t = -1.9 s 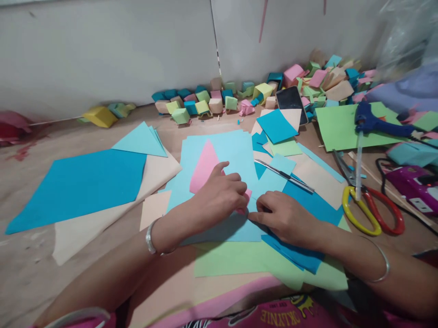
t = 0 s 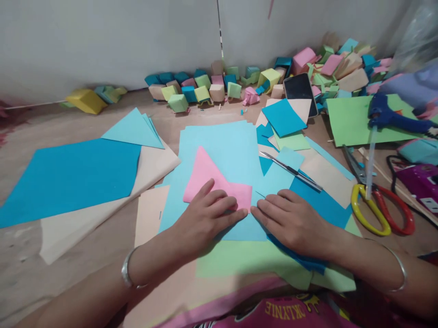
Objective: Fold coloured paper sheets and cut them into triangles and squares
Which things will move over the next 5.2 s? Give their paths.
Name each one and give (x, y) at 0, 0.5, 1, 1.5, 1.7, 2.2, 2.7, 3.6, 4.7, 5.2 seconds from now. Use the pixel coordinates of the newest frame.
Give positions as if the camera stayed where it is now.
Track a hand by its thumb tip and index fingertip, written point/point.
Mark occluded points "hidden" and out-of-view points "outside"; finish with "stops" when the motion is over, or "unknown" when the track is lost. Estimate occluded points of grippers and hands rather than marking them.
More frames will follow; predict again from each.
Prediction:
pink folded paper triangle: (205, 172) (179, 169) (179, 169) (179, 169) (179, 169) (179, 169) (179, 169) (179, 169) (179, 169) hidden
metal craft knife: (292, 171) (292, 171) (292, 171) (292, 171) (282, 166) (265, 187) (259, 196) (250, 200) (233, 213) (234, 206)
left hand: (232, 217)/(251, 213) (232, 226)/(245, 212) (167, 214)/(179, 197) (229, 198)/(239, 177) (225, 194)/(227, 174) (224, 196)/(227, 186) (233, 207)/(240, 184) (236, 202)/(242, 182) (221, 203)/(235, 191) (203, 209)/(216, 196)
right hand: (263, 220)/(253, 214) (259, 223)/(252, 219) (260, 221)/(254, 220) (267, 220)/(261, 220) (295, 173)/(289, 163) (287, 187)/(278, 181) (277, 198)/(262, 191) (269, 206)/(255, 199) (255, 217)/(240, 211) (260, 207)/(240, 204)

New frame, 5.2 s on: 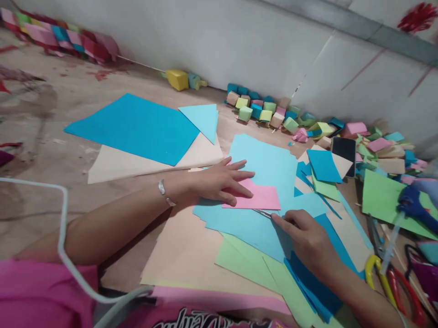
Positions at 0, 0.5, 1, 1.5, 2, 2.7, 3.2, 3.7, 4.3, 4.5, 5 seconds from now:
pink folded paper triangle: hidden hidden hidden hidden (245, 213) (174, 126) (180, 122) stops
pink paper rectangle: (257, 197) (257, 197) (257, 197) (257, 197) (257, 197) (257, 197) (262, 204) (273, 202) (273, 218) (273, 218) (350, 164)
metal craft knife: (268, 215) (253, 215) (241, 212) (240, 233) (320, 207) stops
small light blue paper rectangle: (306, 205) (306, 205) (306, 205) (306, 205) (306, 205) (306, 205) (306, 205) (306, 205) (283, 193) (274, 189) (372, 163)
left hand: (239, 204)/(252, 199) (236, 204)/(252, 200) (238, 206)/(252, 199) (236, 206)/(252, 200) (246, 194)/(260, 195) (225, 148)/(219, 147) (248, 213)/(259, 185) (254, 187)/(256, 189) (248, 193)/(255, 189) (248, 193)/(256, 189) (249, 197)/(255, 190)
right hand: (288, 227)/(272, 216) (269, 228)/(255, 217) (252, 225)/(242, 214) (261, 236)/(247, 229) (290, 210)/(281, 198) (287, 219)/(271, 210) (289, 218)/(274, 207) (303, 205)/(297, 197) (294, 209)/(288, 195) (297, 211)/(296, 210) (358, 185)/(378, 179)

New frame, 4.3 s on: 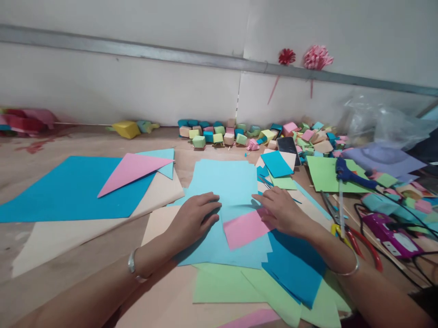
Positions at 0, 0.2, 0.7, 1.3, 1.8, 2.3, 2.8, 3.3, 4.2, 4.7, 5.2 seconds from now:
pink paper rectangle: (246, 229) (246, 229) (293, 157) (296, 162) stops
small light blue paper rectangle: (240, 204) (243, 201) (304, 153) (313, 160) stops
peach paper sheet: (168, 296) (168, 296) (168, 296) (168, 296) (168, 296) (168, 296) (168, 296) (168, 296) (166, 309) (159, 313) (166, 292)
left hand: (217, 215)/(223, 208) (217, 215)/(223, 209) (218, 219)/(223, 209) (219, 216)/(223, 197) (185, 187)/(190, 185) outside/(161, 298) outside/(150, 304) outside/(149, 322) outside outside (133, 311)/(131, 320)
right hand: (264, 213)/(254, 202) (265, 214)/(264, 213) (302, 173)/(313, 162) (254, 271)/(240, 231) (246, 261)/(233, 236) (248, 260)/(235, 238) (247, 258)/(235, 236) (248, 257)/(235, 237) (250, 262)/(234, 239) stops

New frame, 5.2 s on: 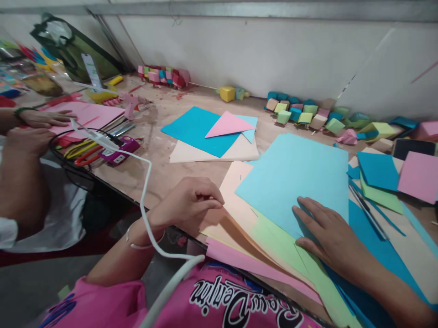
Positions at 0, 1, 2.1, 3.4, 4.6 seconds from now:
peach paper sheet: (241, 208) (244, 229) (317, 212) (308, 217) (292, 270)
large teal paper sheet: (196, 129) (196, 129) (196, 129) (196, 129) (321, 212)
left hand: (224, 204)/(221, 208) (231, 203)/(225, 160) (226, 229)/(227, 236) (221, 156)/(216, 158) (287, 243)/(288, 247)
right hand: (299, 235)/(294, 209) (270, 224)/(269, 240) (351, 175)/(348, 177) (337, 177)/(335, 172) (340, 176)/(334, 172)

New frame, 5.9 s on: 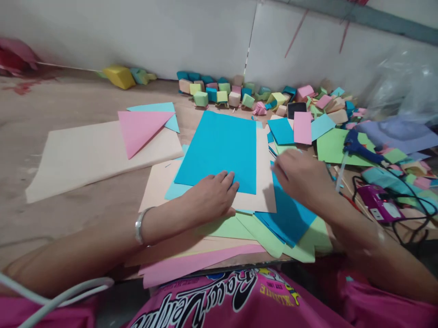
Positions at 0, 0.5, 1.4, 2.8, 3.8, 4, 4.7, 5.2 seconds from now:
peach paper sheet: (264, 178) (264, 178) (263, 174) (263, 157) (293, 191) (303, 189) (332, 172) (313, 171)
large teal paper sheet: (222, 150) (222, 150) (223, 150) (229, 151) (229, 143) (231, 143) (224, 134) (219, 138)
light green paper sheet: (264, 234) (264, 234) (264, 234) (264, 234) (264, 234) (264, 234) (264, 234) (281, 253)
left hand: (235, 209)/(236, 188) (235, 206)/(236, 186) (236, 200)/(235, 190) (222, 191)/(229, 189) (224, 185)/(218, 198) (229, 201)/(219, 199) (257, 256)/(251, 239) (279, 264)/(267, 251)
right hand: (273, 171)/(276, 174) (286, 232)/(288, 228) (285, 227)/(286, 225) (273, 178)/(268, 180) (356, 213)/(365, 206) (353, 212)/(362, 206) (352, 211)/(360, 210) (344, 208)/(352, 205)

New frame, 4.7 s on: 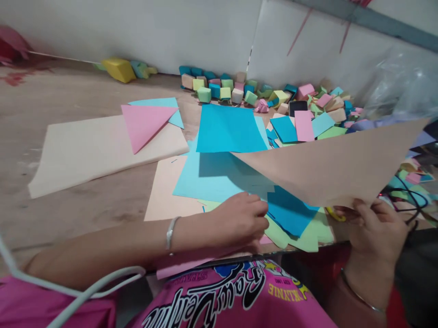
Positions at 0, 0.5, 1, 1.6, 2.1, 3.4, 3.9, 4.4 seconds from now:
peach paper sheet: (332, 167) (315, 167) (323, 165) (333, 163) (332, 158) (369, 108) (394, 27) hidden
large teal paper sheet: (229, 129) (225, 133) (228, 130) (232, 127) (233, 127) (234, 160) (234, 160) hidden
light green paper sheet: (277, 235) (288, 246) (295, 247) (295, 239) (297, 237) hidden outside outside
left hand: (265, 245)/(258, 230) (285, 253)/(273, 242) (284, 239)/(280, 240) (278, 238)/(275, 236) (275, 232)/(273, 233) unknown
right hand: (352, 202)/(359, 202) (345, 199)/(351, 196) unknown

